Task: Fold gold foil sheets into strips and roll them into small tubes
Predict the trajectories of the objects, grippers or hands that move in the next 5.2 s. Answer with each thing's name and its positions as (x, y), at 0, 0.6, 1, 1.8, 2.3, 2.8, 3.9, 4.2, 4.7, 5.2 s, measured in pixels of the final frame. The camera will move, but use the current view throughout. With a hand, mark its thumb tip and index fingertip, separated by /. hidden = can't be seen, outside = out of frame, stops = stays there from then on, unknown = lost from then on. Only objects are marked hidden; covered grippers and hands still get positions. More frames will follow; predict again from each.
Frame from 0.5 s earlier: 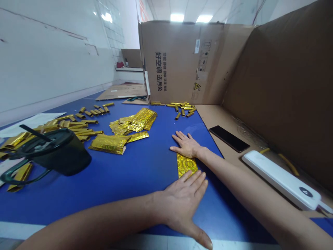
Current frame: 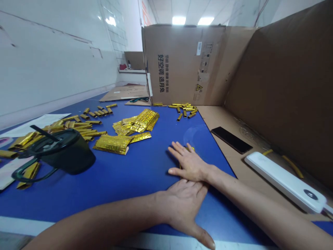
right hand: (172, 169)/(170, 147) (170, 147)/(171, 136) unknown

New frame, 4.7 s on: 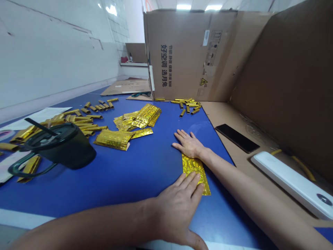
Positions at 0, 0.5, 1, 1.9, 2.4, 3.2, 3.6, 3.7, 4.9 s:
left hand: outside/(206, 185) outside/(205, 185) outside/(204, 185) (203, 206)/(203, 173) (194, 187)/(202, 178) (193, 180)/(198, 167) (192, 176)/(191, 177) (191, 175)/(190, 177) (189, 172)/(191, 164)
right hand: (174, 144)/(174, 133) (184, 140)/(186, 129) (192, 139)/(198, 128) (213, 196)/(200, 185) (209, 171)/(210, 178) (204, 175)/(204, 178) (205, 174)/(206, 178) (206, 174)/(206, 177) (205, 174)/(204, 175)

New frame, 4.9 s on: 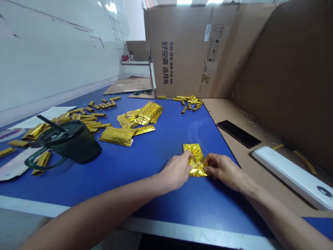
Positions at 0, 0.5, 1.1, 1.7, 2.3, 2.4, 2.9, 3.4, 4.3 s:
gold foil sheet: (195, 161) (194, 161) (194, 161) (194, 165) (195, 169) (194, 169) (194, 170) (195, 170) (192, 175)
left hand: (190, 166)/(193, 159) (189, 167)/(191, 159) (189, 170)/(190, 165) (203, 187)/(209, 173) (213, 225)/(217, 187) (213, 227)/(217, 187) (220, 230)/(215, 179) (219, 213)/(212, 174) (190, 168)/(191, 161)
right hand: (206, 168)/(205, 169) (207, 168)/(203, 164) (205, 166)/(203, 166) (207, 160)/(209, 155) (207, 165)/(207, 145) (207, 169)/(207, 146) (198, 155)/(202, 139) (198, 152)/(198, 138) (204, 172)/(196, 158)

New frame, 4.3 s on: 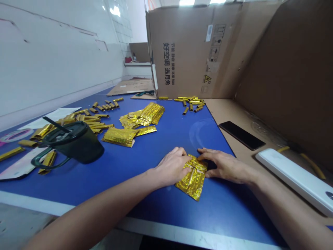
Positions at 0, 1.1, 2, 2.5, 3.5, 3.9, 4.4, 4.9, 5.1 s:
left hand: (191, 169)/(192, 162) (196, 171)/(196, 159) (195, 166)/(192, 167) (195, 167)/(192, 168) (191, 167)/(189, 169) (188, 173)/(190, 171) (185, 179)/(190, 165) (187, 175)/(189, 165) (189, 173)/(187, 163)
right hand: (206, 174)/(197, 160) (203, 163)/(202, 168) (201, 166)/(200, 170) (201, 169)/(205, 174) (204, 172)/(204, 178) (204, 176)/(207, 181) (202, 173)/(199, 164) (201, 174)/(197, 164) (199, 172)/(196, 166)

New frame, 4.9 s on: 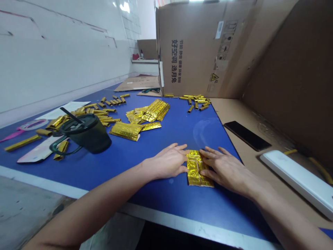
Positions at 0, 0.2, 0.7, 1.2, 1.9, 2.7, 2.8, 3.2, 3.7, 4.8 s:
left hand: (189, 170)/(191, 162) (191, 168)/(190, 159) (196, 173)/(196, 155) (190, 174)/(197, 157) (194, 195)/(192, 159) (195, 182)/(194, 172) (198, 184)/(195, 172) (198, 176)/(196, 168) (196, 172)/(193, 170) (206, 205)/(211, 177)
right hand: (203, 171)/(200, 161) (201, 168)/(198, 163) (200, 173)/(193, 157) (204, 171)/(197, 160) (212, 182)/(201, 159) (209, 172)/(206, 175) (209, 171)/(206, 173) (210, 169)/(205, 169) (210, 168)/(206, 170) (215, 163)/(205, 152)

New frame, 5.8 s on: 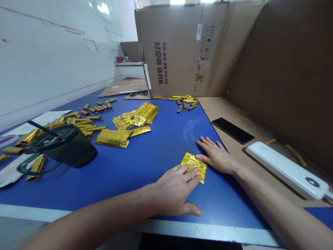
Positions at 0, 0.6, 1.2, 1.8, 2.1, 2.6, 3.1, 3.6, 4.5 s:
left hand: (203, 217)/(204, 178) (219, 234)/(213, 180) (214, 228)/(206, 175) (214, 230)/(210, 178) (215, 236)/(210, 179) outside/(214, 181) unknown

